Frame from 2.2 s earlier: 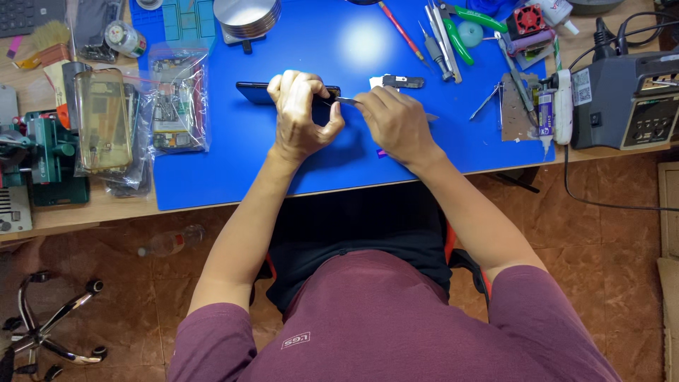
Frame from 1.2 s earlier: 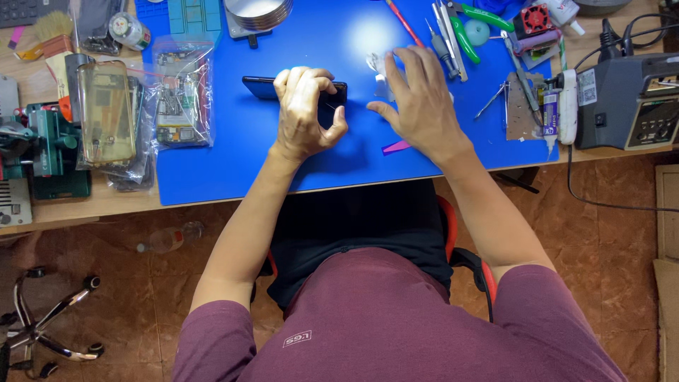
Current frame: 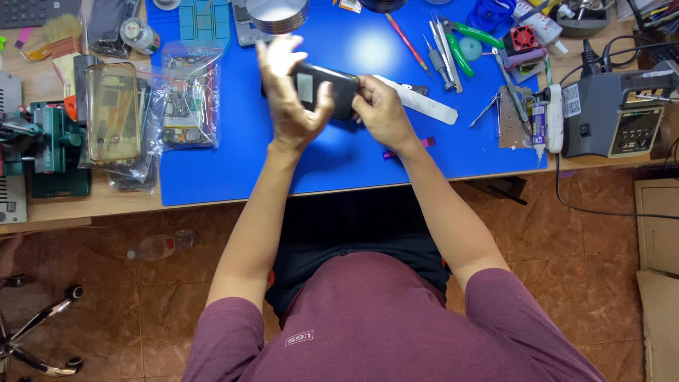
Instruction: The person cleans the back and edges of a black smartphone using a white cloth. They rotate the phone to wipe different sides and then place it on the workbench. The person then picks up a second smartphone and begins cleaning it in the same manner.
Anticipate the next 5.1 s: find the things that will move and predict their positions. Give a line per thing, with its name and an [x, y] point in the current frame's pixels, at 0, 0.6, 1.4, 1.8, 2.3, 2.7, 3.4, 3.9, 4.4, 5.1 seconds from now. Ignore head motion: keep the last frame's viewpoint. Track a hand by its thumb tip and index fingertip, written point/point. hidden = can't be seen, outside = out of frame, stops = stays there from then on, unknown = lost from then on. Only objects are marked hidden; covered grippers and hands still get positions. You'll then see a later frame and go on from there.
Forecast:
black Samsung smartphone: [314, 89] [310, 76] [306, 76] [309, 75] [310, 84] [310, 85] [310, 86] [299, 82] [297, 84] [288, 84]
long white cloth strip: [416, 101] [416, 101] [416, 101] [416, 101] [416, 101] [416, 101] [389, 71] [405, 98] [397, 111] [354, 90]
left hand: [326, 84]/[305, 57] [322, 91]/[318, 56] [319, 82]/[320, 64] [323, 81]/[299, 53] [325, 88]/[282, 45] [325, 90]/[278, 45] [331, 90]/[267, 46] [332, 96]/[266, 49] [328, 93]/[264, 51] [299, 80]/[268, 53]
right hand: [350, 95]/[343, 86] [354, 105]/[356, 79] [343, 96]/[339, 84] [347, 98]/[339, 80] [346, 101]/[341, 90] [349, 109]/[348, 86] [385, 75]/[374, 56] [329, 93]/[333, 97] [325, 93]/[331, 98] [297, 86]/[300, 87]

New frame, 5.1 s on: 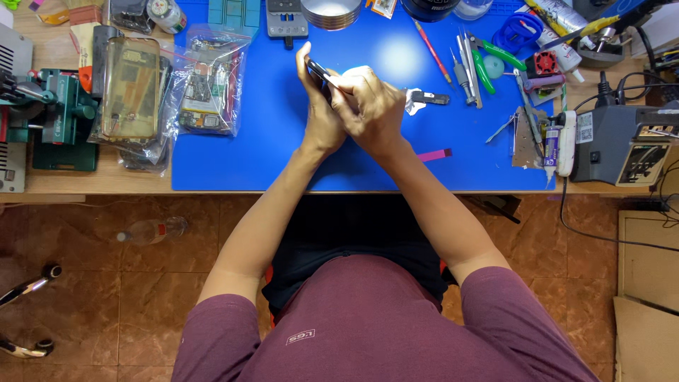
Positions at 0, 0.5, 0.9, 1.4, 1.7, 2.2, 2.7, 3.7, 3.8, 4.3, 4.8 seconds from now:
black Samsung smartphone: [323, 82] [328, 81] [321, 79] [316, 75] [332, 81] [329, 78] [328, 76] [340, 83] [341, 83] [342, 86] [322, 94]
long white cloth strip: [393, 94] [419, 101] [400, 82] [333, 64] [355, 44] [347, 54] [349, 51] [390, 73] [389, 72] [387, 65] [398, 88]
left hand: [335, 79]/[306, 48] [359, 94]/[305, 43] [337, 78]/[307, 45] [342, 78]/[306, 46] [362, 98]/[307, 41] [362, 97]/[312, 44] [362, 96]/[310, 43] [337, 78]/[315, 41] [334, 77]/[320, 41] [324, 69]/[326, 45] [283, 53]/[335, 32]
right hand: [336, 85]/[339, 86] [343, 83]/[345, 78] [338, 78]/[340, 80] [324, 70]/[323, 65] [350, 52]/[345, 47] [340, 72]/[338, 75] [343, 69]/[339, 74] [381, 95]/[374, 79] [378, 93]/[372, 78] [377, 77]/[377, 69] [395, 87]/[403, 54]

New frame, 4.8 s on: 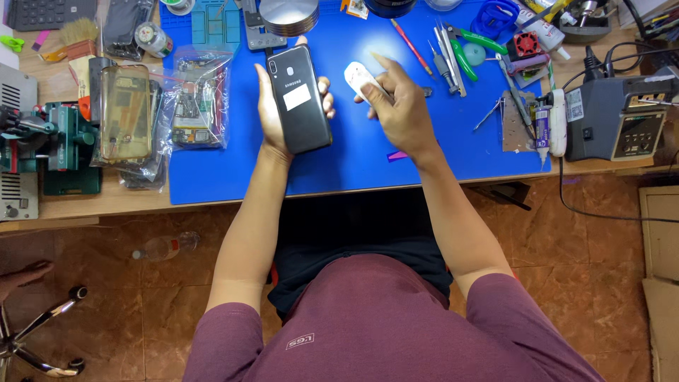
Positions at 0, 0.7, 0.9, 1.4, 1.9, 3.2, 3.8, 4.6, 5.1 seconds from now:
black Samsung smartphone: [299, 100] [310, 110] [314, 114] [319, 112] [322, 115] [327, 119] [330, 120] [322, 108] [316, 91]
long white cloth strip: [368, 86] [364, 117] [361, 121] [352, 92] [353, 87] [354, 86] [359, 87] [401, 83] [400, 102]
left hand: [257, 65]/[304, 39] [279, 65]/[332, 50] [285, 65]/[338, 54] [292, 67]/[342, 60] [299, 69]/[348, 67] [304, 71]/[354, 70] [307, 72]/[357, 73] [284, 71]/[322, 48] [299, 73]/[292, 45]
right hand: [364, 85]/[370, 53] [340, 83]/[345, 96] [344, 91]/[345, 104] [350, 79]/[345, 93] [357, 81]/[348, 92] [362, 77]/[357, 94] [367, 75]/[359, 93] [381, 50]/[388, 62] [319, 118]/[314, 84]

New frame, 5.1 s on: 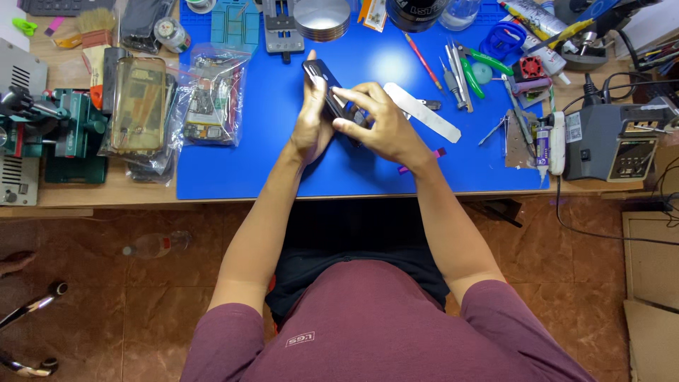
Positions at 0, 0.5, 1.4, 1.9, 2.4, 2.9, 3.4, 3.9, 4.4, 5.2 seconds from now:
black Samsung smartphone: [334, 98] [342, 104] [330, 101] [329, 106] [343, 112] [339, 113] [339, 114] [335, 114] [341, 116] [320, 120]
long white cloth strip: [422, 112] [422, 112] [422, 112] [422, 112] [422, 112] [422, 112] [422, 112] [422, 112] [422, 112] [403, 95]
left hand: [319, 79]/[313, 52] [352, 100]/[323, 57] [317, 79]/[321, 62] [315, 75]/[340, 72] [331, 85]/[342, 70] [325, 81]/[347, 78] [325, 79]/[357, 104] [324, 79]/[351, 89] [315, 77]/[349, 67] [300, 73]/[345, 66]
right hand: [337, 124]/[334, 90] [364, 101]/[348, 86] [360, 105]/[355, 86] [362, 95]/[360, 84] [349, 110]/[347, 79] [355, 94]/[348, 88] [352, 97]/[339, 84] [356, 96]/[342, 85] [364, 123]/[351, 84] [401, 94]/[400, 85]

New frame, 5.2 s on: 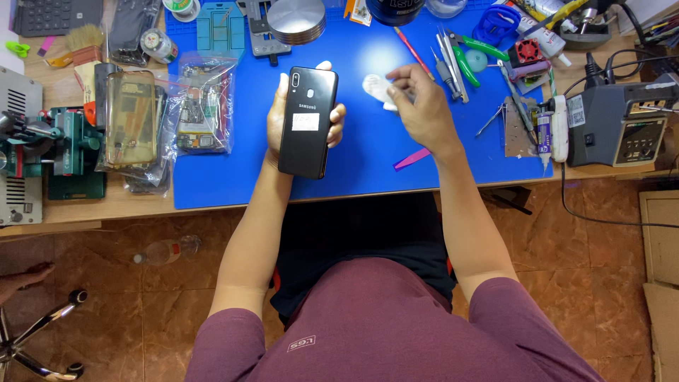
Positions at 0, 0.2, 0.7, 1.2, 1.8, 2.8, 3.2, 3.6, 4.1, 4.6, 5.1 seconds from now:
black Samsung smartphone: [308, 122] [314, 125] [317, 125] [328, 125] [331, 127] [332, 132] [333, 135] [328, 131] [293, 101] [290, 106] [294, 108]
long white cloth strip: [385, 93] [369, 99] [372, 120] [359, 117] [352, 112] [351, 114] [354, 116] [356, 117] [350, 119] [356, 127] [366, 133]
left hand: [283, 76]/[329, 65] [291, 78]/[339, 70] [294, 77]/[342, 72] [298, 75]/[345, 75] [303, 78]/[354, 78] [309, 81]/[359, 123] [315, 83]/[357, 126] [319, 78]/[363, 114] [336, 111]/[312, 69] [334, 110]/[312, 72] [328, 110]/[316, 85]
right hand: [389, 89]/[388, 79] [363, 94]/[359, 81] [360, 89]/[357, 94] [355, 76]/[351, 86] [358, 75]/[356, 88] [359, 75]/[355, 87] [351, 75]/[351, 83] [360, 79]/[361, 92] [338, 78]/[344, 86] [336, 89]/[346, 101] [341, 97]/[349, 110]

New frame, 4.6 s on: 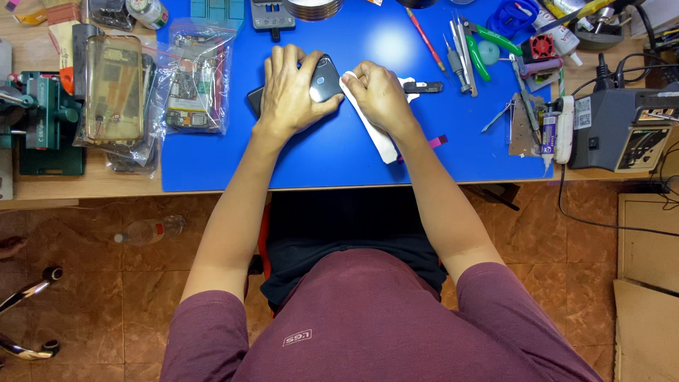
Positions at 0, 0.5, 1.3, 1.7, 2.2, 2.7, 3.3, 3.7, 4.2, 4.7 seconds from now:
black Samsung smartphone: [295, 90] [299, 93] [300, 95] [301, 94] [301, 101] [301, 108] stops
long white cloth strip: [371, 120] [381, 127] [384, 132] [380, 129] [382, 135] [380, 143] [369, 133] [377, 122] [376, 129] [387, 131]
left hand: [341, 98]/[320, 54] [335, 97]/[324, 69] [327, 107]/[325, 71] [327, 104]/[323, 71] [348, 106]/[328, 68] [354, 116]/[333, 76] [355, 117]/[332, 77] [346, 119]/[331, 77] stops
right hand: [345, 75]/[354, 89] [351, 85]/[357, 98] [350, 90]/[358, 104] [350, 84]/[356, 100] [344, 87]/[354, 102] [351, 100]/[356, 110] [346, 83]/[350, 99] [341, 73]/[349, 86] [345, 79]/[354, 96] [345, 94]/[358, 107]

